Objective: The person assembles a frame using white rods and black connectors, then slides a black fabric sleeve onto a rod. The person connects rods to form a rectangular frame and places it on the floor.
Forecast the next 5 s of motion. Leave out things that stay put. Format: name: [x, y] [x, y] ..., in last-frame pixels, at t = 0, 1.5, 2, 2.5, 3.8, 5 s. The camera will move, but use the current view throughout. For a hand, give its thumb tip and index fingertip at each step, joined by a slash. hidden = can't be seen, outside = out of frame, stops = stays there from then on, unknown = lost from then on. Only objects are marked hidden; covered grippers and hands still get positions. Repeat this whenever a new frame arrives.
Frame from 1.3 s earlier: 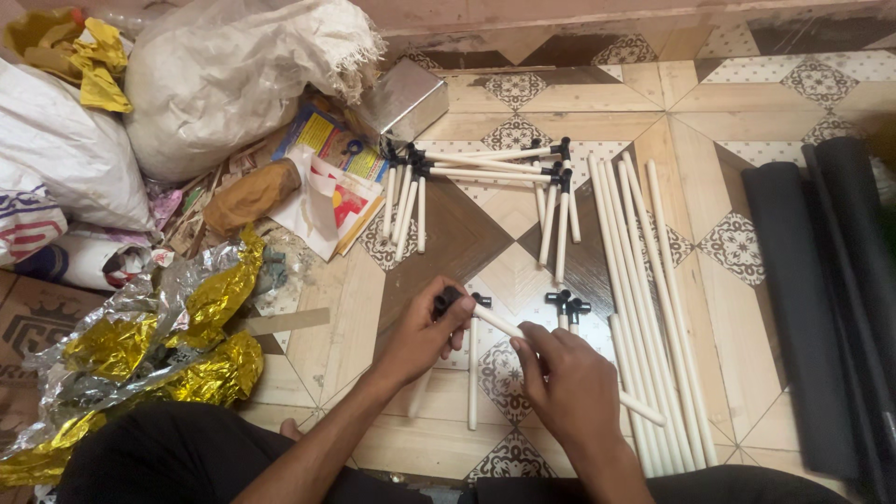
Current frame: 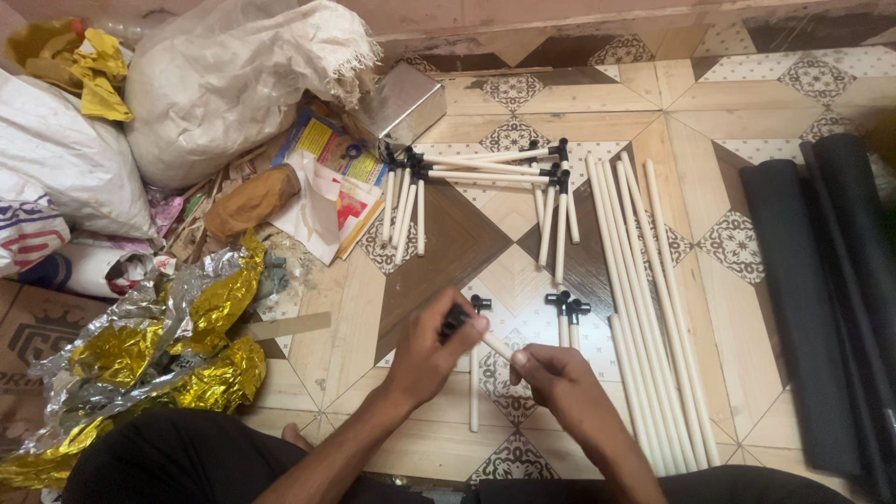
white rod: [549, 384] [543, 389] [522, 361] [500, 340] [462, 253] [467, 271]
short rod with black connector: [431, 367] [419, 367] [398, 334] [387, 320] [367, 329] [368, 351]
left hand: [477, 316]/[468, 328] [434, 317]/[454, 312] [422, 296]/[437, 314] [408, 287]/[417, 293] [356, 250]/[368, 262] [372, 265]/[381, 273]
right hand: [514, 350]/[513, 386] [492, 367]/[524, 389] [532, 375]/[552, 375] [540, 364]/[552, 357] [637, 307]/[619, 317] [585, 338]/[589, 319]

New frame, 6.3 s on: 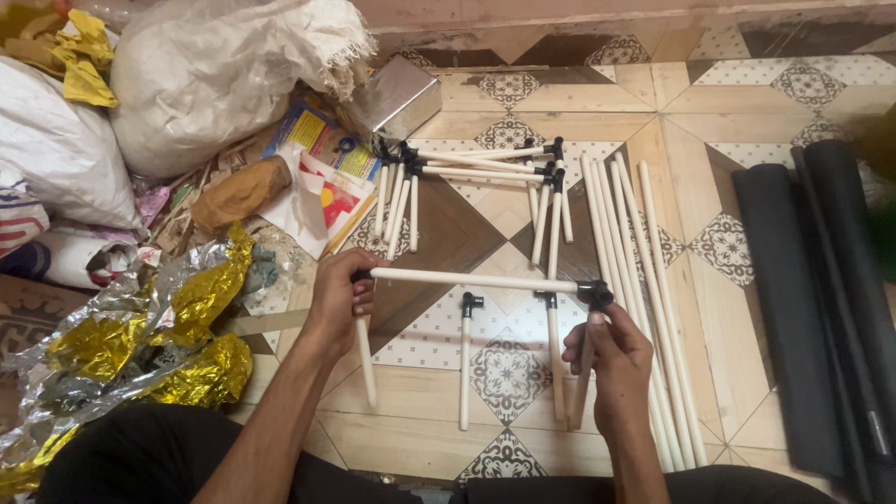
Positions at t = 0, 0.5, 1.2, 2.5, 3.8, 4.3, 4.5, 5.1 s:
white rod: [476, 280] [474, 282] [489, 297] [489, 300] [486, 303] [488, 304] [487, 303] [483, 277]
short rod with black connector: [587, 358] [580, 360] [592, 375] [590, 372] [589, 382] [591, 374] [592, 374] [590, 363]
left hand: [366, 260]/[380, 270] [370, 261]/[382, 270] [404, 271]/[397, 289] [402, 272]/[392, 291] [398, 271]/[380, 300] [401, 275]/[388, 300] [401, 274]/[387, 299] [350, 248]/[385, 246]
right hand: [594, 314]/[579, 305] [599, 317]/[577, 303] [601, 299]/[601, 333] [593, 303]/[592, 337] [590, 305]/[589, 338] [595, 302]/[595, 338] [595, 303]/[597, 337] [630, 276]/[600, 296]

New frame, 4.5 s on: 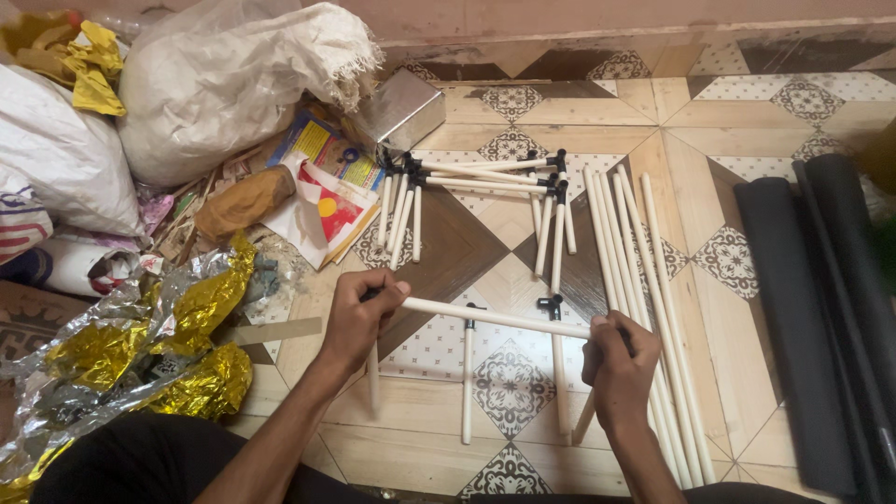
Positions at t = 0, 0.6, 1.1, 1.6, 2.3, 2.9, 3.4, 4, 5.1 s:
white rod: [491, 318] [486, 292] [466, 278] [423, 266] [404, 250] [400, 242] [411, 247] stops
short rod with black connector: [372, 354] [366, 349] [351, 345] [334, 348] [338, 342] [348, 321] [360, 324] stops
short rod with black connector: [595, 391] [594, 379] [571, 369] [529, 316] [508, 264] [498, 259] [507, 258] stops
short rod with black connector: [559, 365] [559, 365] [559, 365] [559, 365] [599, 358] [456, 388] [475, 371] [499, 398] [503, 396]
short rod with black connector: [468, 375] [468, 375] [468, 375] [468, 375] [468, 375] [468, 375] [448, 350] [360, 375] [390, 368]
white rod: [630, 409] [630, 409] [630, 409] [630, 409] [630, 409] [630, 409] [630, 409] [630, 409] [610, 411]
left hand: [405, 286]/[390, 311] [355, 260]/[389, 258] [347, 253]/[374, 261] [320, 262]/[340, 280] [307, 269]/[329, 282] [315, 256]/[336, 269] [447, 293]/[448, 286] [372, 295]/[387, 294] [399, 293]/[410, 284]
right hand: [598, 319]/[599, 353] [633, 292]/[602, 312] [599, 311]/[567, 306] [563, 370]/[578, 360] [595, 383]/[603, 372] [468, 410]/[482, 408] [452, 398]/[462, 400] [489, 404]/[515, 412] [588, 368]/[599, 374]

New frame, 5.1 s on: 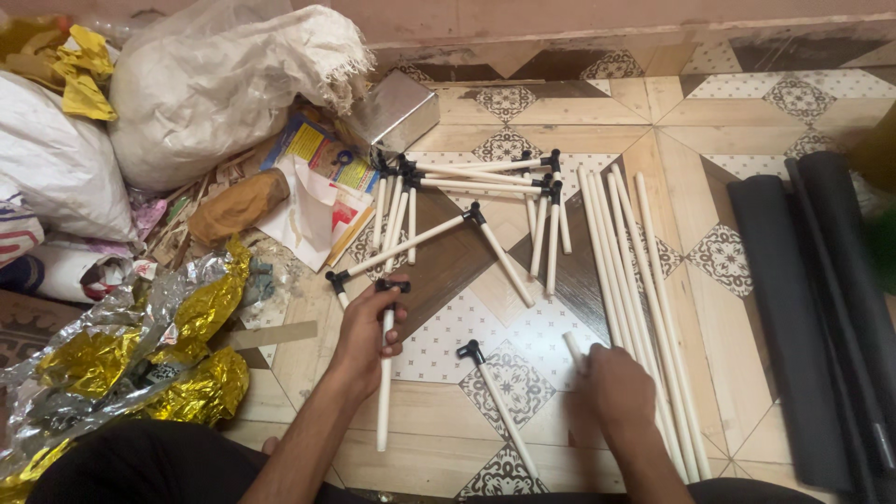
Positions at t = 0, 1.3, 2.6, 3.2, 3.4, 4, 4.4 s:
short rod with black connector: [385, 367] [421, 353] [421, 352] [429, 347] [429, 350] [433, 354] [403, 350]
white rod: [605, 406] [555, 393] [558, 400] [564, 396] [584, 401] [581, 399] [548, 395]
left hand: [394, 292]/[405, 283] [456, 310]/[451, 315] [464, 315]/[461, 312] [460, 324]/[459, 345] [464, 320]/[460, 349] [466, 325]/[463, 356] [451, 312]/[480, 307]
right hand: [584, 364]/[595, 370] [488, 353]/[494, 345] [485, 344]/[500, 361] [509, 292]/[498, 341] [497, 300]/[503, 327] [502, 302]/[503, 328] [469, 312]/[467, 322]

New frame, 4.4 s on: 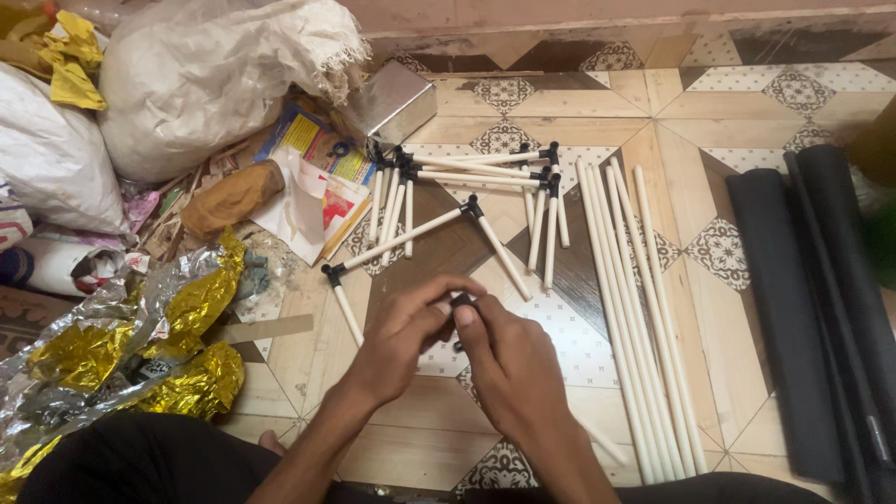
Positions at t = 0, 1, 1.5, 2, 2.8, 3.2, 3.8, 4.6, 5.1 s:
short rod with black connector: [496, 404] [496, 404] [496, 404] [496, 404] [496, 404] [496, 404] [496, 404] [535, 373] [610, 370]
short rod with black connector: [399, 343] [333, 334] [361, 328] [438, 342] [446, 354] [356, 322] [333, 362] [312, 362] [331, 366]
white rod: [546, 388] [462, 394] [482, 378] [564, 390] [579, 382] [513, 314] [449, 225] [453, 259] [480, 285]
left hand: [448, 304]/[478, 299] [387, 274]/[393, 302] [401, 270]/[401, 300] [466, 302]/[472, 318] [502, 328]/[502, 346] [350, 245]/[393, 263] [325, 247]/[317, 274] [327, 259]/[328, 271] [359, 271]/[357, 280]
right hand: [467, 305]/[464, 315] [461, 378]/[484, 425] [478, 363]/[469, 404] [528, 277]/[510, 319] [521, 296]/[508, 335] [551, 326]/[552, 323] [569, 335]/[565, 341] [520, 341]/[535, 320] [678, 299]/[626, 274]

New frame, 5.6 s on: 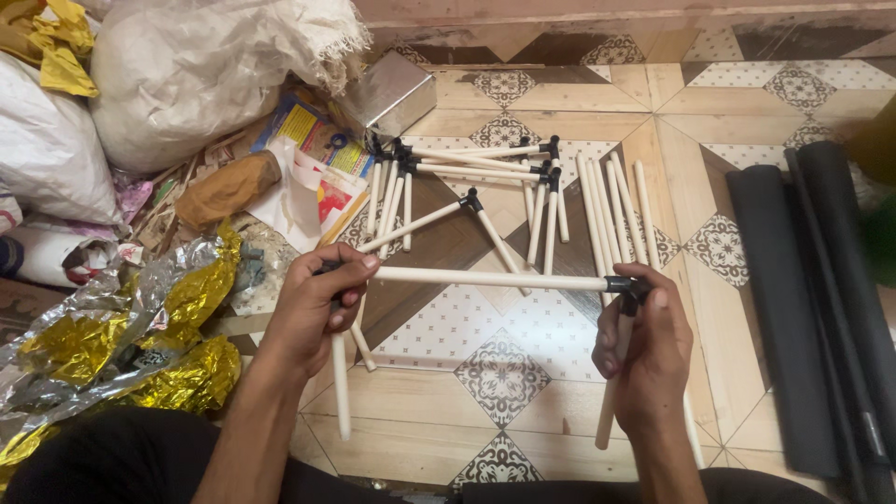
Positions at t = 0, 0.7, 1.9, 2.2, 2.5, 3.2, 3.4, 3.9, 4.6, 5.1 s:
short rod with black connector: [617, 364] [623, 366] [610, 384] [614, 384] [613, 386] [604, 383] [601, 389] [611, 380] [610, 387] [608, 389]
short rod with black connector: [339, 357] [349, 359] [343, 366] [349, 376] [350, 367] [350, 370] [351, 367] [370, 353] [364, 356] [373, 351]
white rod: [486, 279] [497, 293] [486, 292] [488, 294] [488, 293] [486, 294] [490, 296] [500, 290] [496, 301] [511, 315]
left hand: [370, 261]/[366, 272] [381, 266]/[370, 287] [382, 269]/[369, 289] [383, 273]/[367, 294] [384, 269]/[374, 291] [386, 272]/[375, 295] [394, 270]/[381, 293] [359, 250]/[390, 298] [349, 273]/[380, 295] [366, 271]/[392, 297]
right hand: [668, 287]/[617, 272] [669, 312]/[625, 312] [647, 295]/[602, 330] [649, 312]/[611, 323] [646, 289]/[603, 333] [644, 299]/[598, 332] [644, 298]/[603, 329] [652, 287]/[628, 328] [652, 313]/[629, 343] [668, 325]/[641, 358]

